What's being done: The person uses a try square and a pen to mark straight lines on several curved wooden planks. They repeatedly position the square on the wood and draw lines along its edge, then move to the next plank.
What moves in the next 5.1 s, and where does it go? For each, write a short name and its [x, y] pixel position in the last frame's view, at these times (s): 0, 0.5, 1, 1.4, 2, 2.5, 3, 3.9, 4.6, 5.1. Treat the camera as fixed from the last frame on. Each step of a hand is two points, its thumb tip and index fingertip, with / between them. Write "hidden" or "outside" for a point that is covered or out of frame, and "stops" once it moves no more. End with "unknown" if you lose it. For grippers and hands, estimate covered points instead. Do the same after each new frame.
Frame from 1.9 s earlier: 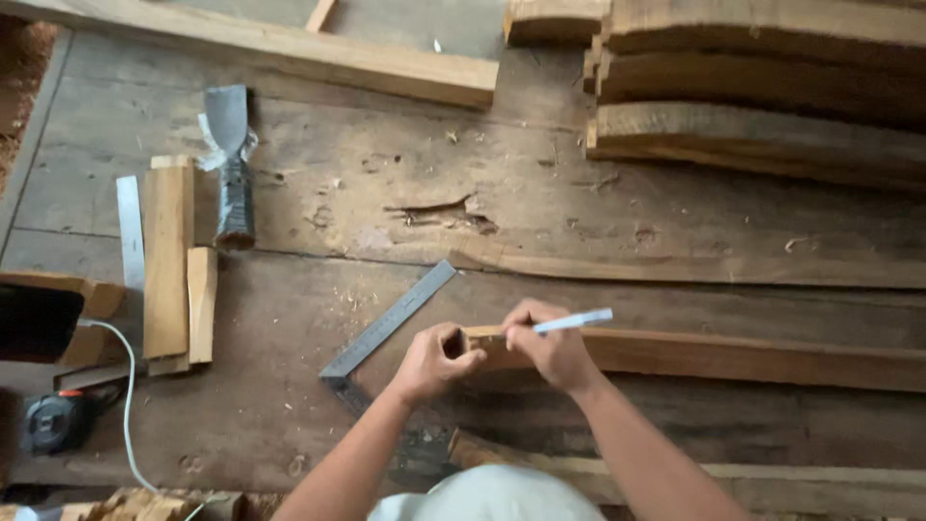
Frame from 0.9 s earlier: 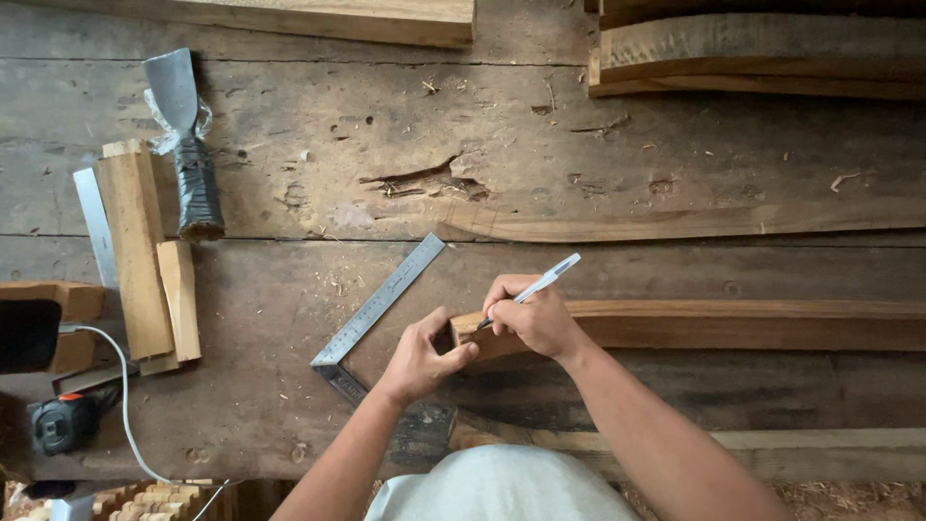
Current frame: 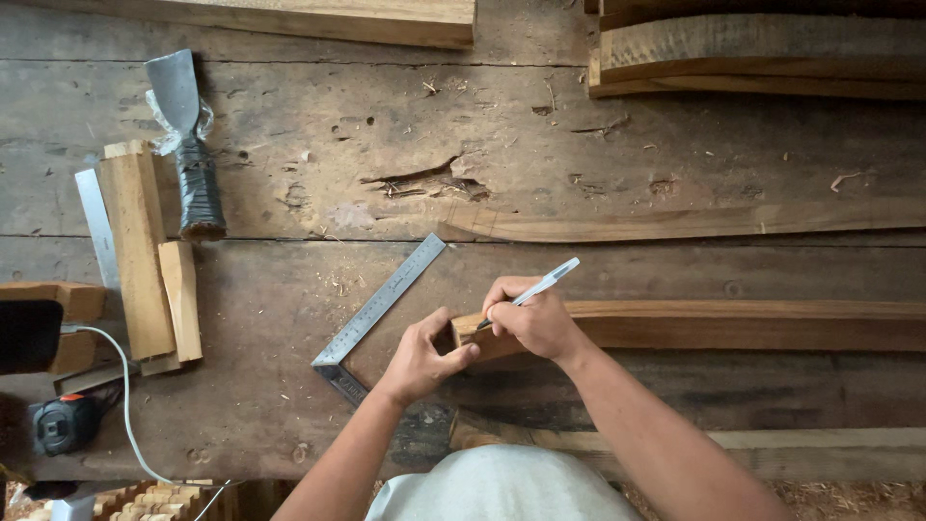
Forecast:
white ballpoint pen: [531, 292] [587, 277] [573, 286] [571, 288] [569, 289] [568, 289] [597, 338] [548, 356] stops
reddish-brown curved wooden plank: [694, 324] [710, 322] [713, 321] [713, 321] [712, 322] [714, 319] [712, 335] [705, 361] stops
left hand: [476, 351]/[454, 336] [472, 356]/[459, 328] [475, 355]/[461, 329] [476, 356]/[460, 328] [476, 358]/[461, 331] [476, 357]/[461, 334] [466, 384]/[464, 341] [445, 374]/[455, 329] stops
right hand: [496, 310]/[491, 317] [547, 295]/[540, 301] [537, 301]/[534, 312] [537, 303]/[533, 314] [536, 304]/[531, 314] [534, 306]/[531, 315] [551, 328]/[543, 325] [517, 341]/[521, 336] stops

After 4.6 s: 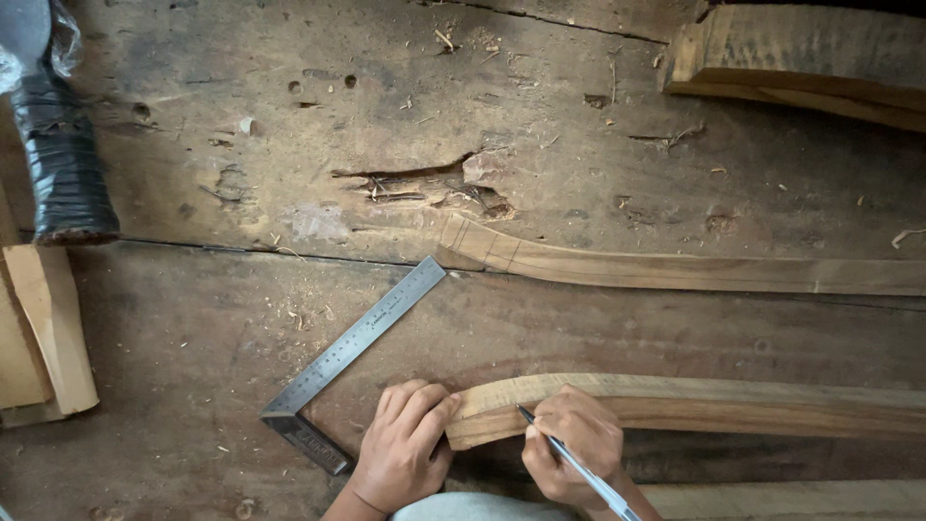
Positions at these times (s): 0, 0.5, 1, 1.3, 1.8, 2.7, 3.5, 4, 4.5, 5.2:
white ballpoint pen: [579, 465] [582, 466] [536, 483] [522, 478] [523, 475] [583, 467] outside outside [628, 502] [615, 493]
steel try square: [350, 343] [350, 343] [350, 343] [350, 343] [350, 343] [350, 343] [361, 322] [315, 365] [474, 364] [497, 307]
reddish-brown curved wooden plank: [709, 404] [712, 402] [695, 399] [687, 399] [684, 397] [698, 389] [844, 419] stops
pale curved wooden plank: [738, 501] [738, 501] [738, 501] [738, 501] [738, 501] hidden [716, 486] outside [725, 496] [690, 478]
left hand: [441, 439]/[457, 395] [442, 441]/[457, 396] [439, 446]/[452, 401] [439, 448]/[448, 402] [439, 445]/[447, 401] [442, 440]/[454, 397] [356, 446]/[284, 403] [352, 472]/[300, 445] [511, 513]/[533, 504] [511, 438]/[547, 430]
right hand: [536, 425]/[543, 431] [537, 428]/[544, 432] [493, 451]/[501, 452] [475, 444]/[480, 445] [474, 440]/[478, 440] [519, 420]/[529, 418] [609, 503]/[634, 463] [605, 517]/[627, 494] [601, 490]/[613, 460] [610, 468]/[607, 448]

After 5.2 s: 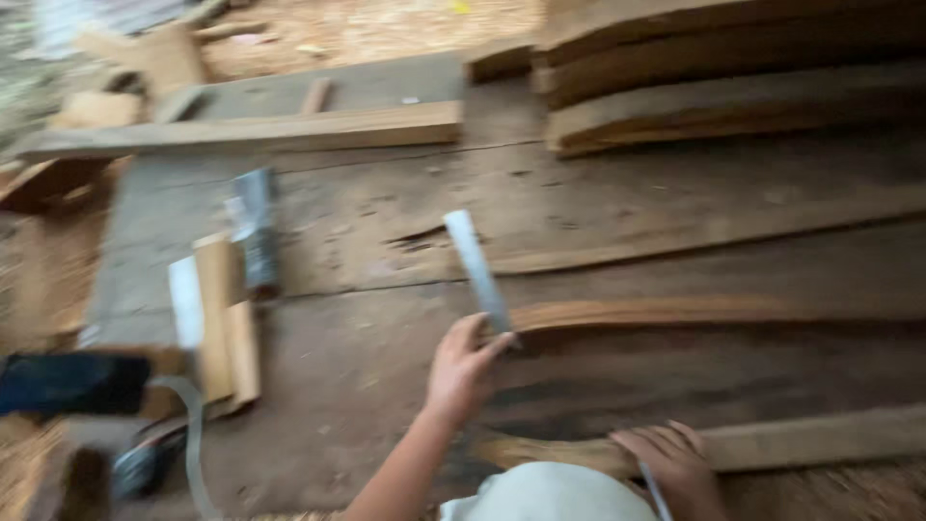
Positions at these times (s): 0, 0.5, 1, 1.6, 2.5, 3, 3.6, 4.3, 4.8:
white ballpoint pen: [651, 485] [667, 495] [667, 494] [680, 493] [652, 395] [564, 330] [564, 330] [634, 358] [630, 356]
steel try square: [482, 284] [499, 281] [500, 281] [500, 276] [499, 272] [498, 272] [498, 271] [469, 286] [465, 286]
pale curved wooden plank: [716, 449] [763, 451] [761, 449] [760, 445] [740, 446] stops
left hand: [499, 360]/[512, 330] [499, 364]/[520, 335] [506, 362]/[523, 333] [496, 363]/[522, 329] [504, 354]/[523, 328] [503, 356]/[521, 329] [501, 356]/[521, 328] [477, 366]/[488, 338] [476, 371]/[485, 336]
right hand: [637, 457]/[625, 433] [633, 486]/[631, 433] [632, 484]/[629, 431] [625, 470]/[624, 419] [594, 360]/[577, 341] [541, 319]/[537, 306] [540, 319]/[536, 308] [611, 339]/[612, 312] [610, 341]/[609, 314]

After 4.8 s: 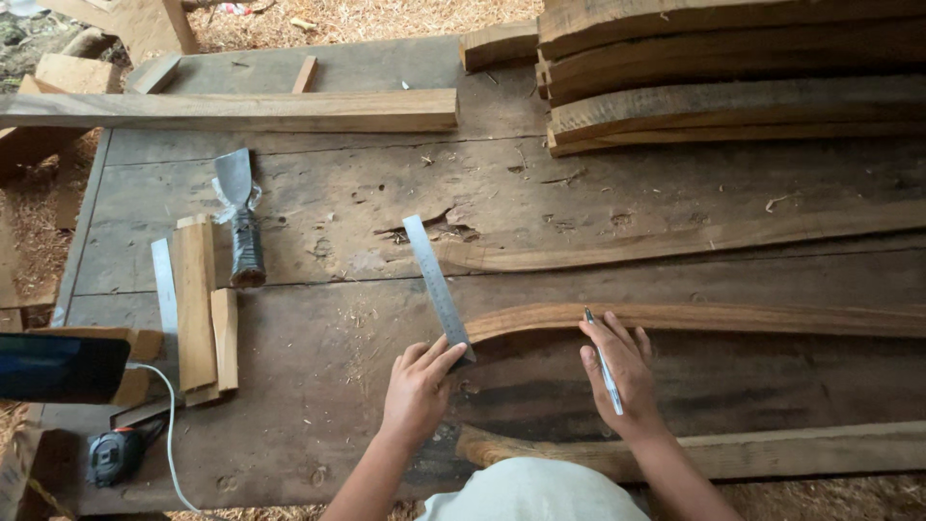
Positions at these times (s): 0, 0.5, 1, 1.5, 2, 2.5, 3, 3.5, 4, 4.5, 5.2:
white ballpoint pen: [605, 368] [606, 367] [605, 366] [604, 366] [604, 365] [591, 364] [511, 357] [505, 367] [521, 377] [617, 478] [600, 501]
steel try square: [440, 292] [442, 292] [442, 293] [438, 295] [440, 293] [438, 293] [436, 294] [437, 292] [434, 293] [436, 353] [495, 415]
pale curved wooden plank: [702, 456] [702, 456] [702, 456] [702, 456] [702, 456] [702, 456] [702, 456] [702, 456] [702, 456] [701, 449] [735, 476]
left hand: [450, 380]/[460, 344] [449, 380]/[459, 346] [448, 379]/[459, 347] [453, 380]/[460, 347] [454, 380]/[459, 347] [447, 380]/[458, 347] [448, 379]/[457, 351] [445, 380]/[457, 349] [447, 380]/[455, 351] [426, 452]/[441, 422] outside/[482, 493]
right hand: [585, 352]/[585, 324] [586, 353]/[586, 325] [587, 352]/[585, 326] [584, 352]/[584, 326] [586, 352]/[586, 325] [569, 350]/[571, 322] [491, 352]/[489, 335] [479, 360]/[477, 356] [489, 373]/[489, 369] [579, 464]/[586, 430] [565, 491]/[572, 459]

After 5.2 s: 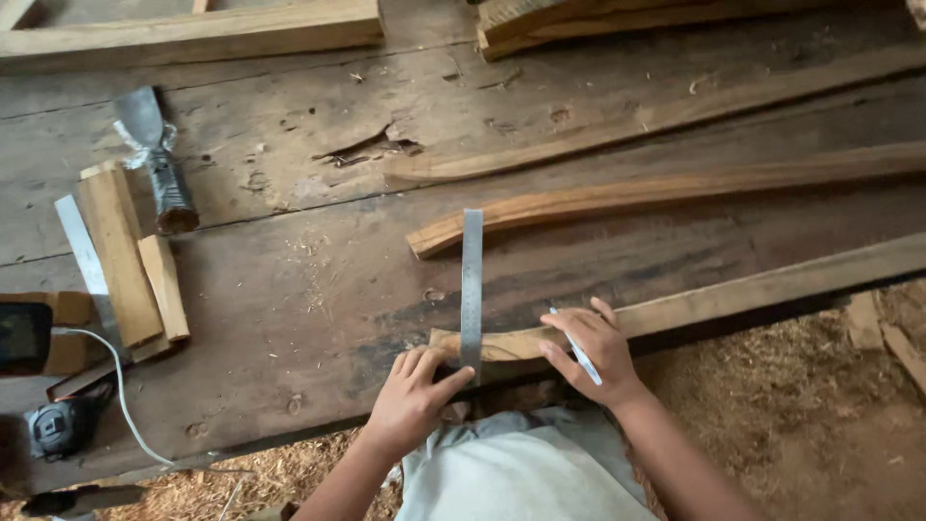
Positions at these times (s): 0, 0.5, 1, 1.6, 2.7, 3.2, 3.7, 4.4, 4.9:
white ballpoint pen: [577, 349] [587, 349] [571, 443] [508, 374] [540, 411] [503, 395] [514, 412] [530, 450] [527, 446]
steel try square: [472, 300] [485, 296] [481, 301] [474, 295] [475, 298] [476, 293] [474, 295] [432, 290] [437, 290]
left hand: [451, 403]/[471, 368] [459, 412]/[482, 363] [436, 416]/[475, 370] [436, 393]/[465, 365] [437, 387]/[466, 368] [440, 384]/[465, 367] [433, 388]/[465, 366] [403, 381]/[427, 358] [405, 377]/[427, 357]
right hand: [546, 348]/[548, 321] [555, 350]/[556, 323] [540, 404]/[522, 390] [477, 378]/[469, 380] [532, 388]/[505, 397] [488, 378]/[491, 362] [490, 388]/[488, 380] [511, 434]/[510, 422] [509, 432]/[506, 420]

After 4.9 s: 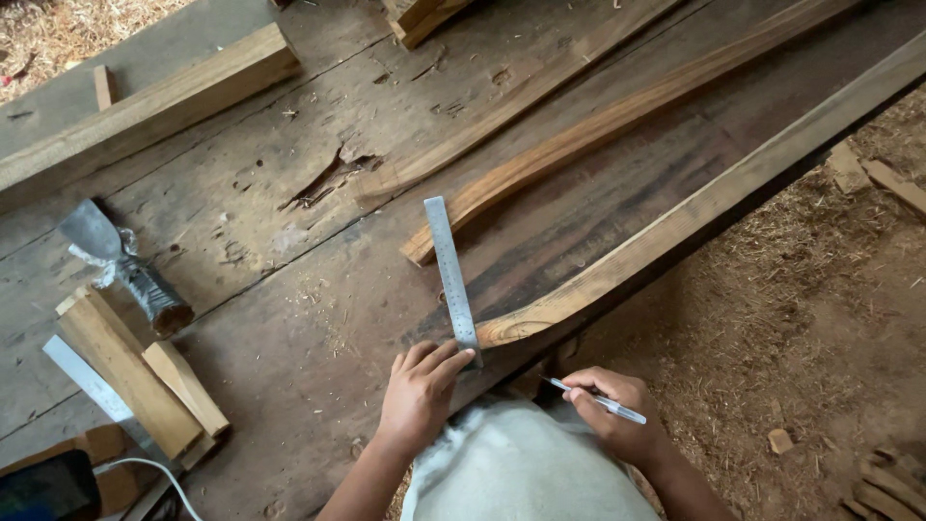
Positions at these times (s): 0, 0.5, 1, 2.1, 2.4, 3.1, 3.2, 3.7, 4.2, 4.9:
white ballpoint pen: [596, 399] [594, 400] [591, 399] [536, 370] [528, 367] [527, 366] [521, 366] [608, 395] [650, 391] [661, 417]
steel try square: [453, 284] [454, 283] [454, 281] [453, 285] [453, 284] [456, 286] [453, 284] [372, 303] [342, 303] [342, 303]
pale curved wooden plank: [694, 211] [694, 211] [694, 211] [694, 211] [694, 211] [694, 211] [694, 211] [694, 211] [698, 194] [660, 172]
left hand: [454, 378]/[468, 351] [456, 378]/[470, 351] [454, 378]/[470, 351] [456, 378]/[470, 353] [456, 379]/[470, 352] [456, 378]/[470, 353] [455, 378]/[469, 353] [406, 393]/[412, 362] [472, 376]/[452, 316] [468, 328]/[449, 291]
right hand: [574, 393]/[566, 382] [572, 393]/[564, 381] [568, 394]/[560, 384] [514, 370]/[502, 343] [510, 367]/[500, 340] [507, 361]/[496, 339] [501, 363]/[490, 339] [591, 389]/[582, 370] [635, 381]/[626, 362] [655, 403]/[648, 386]

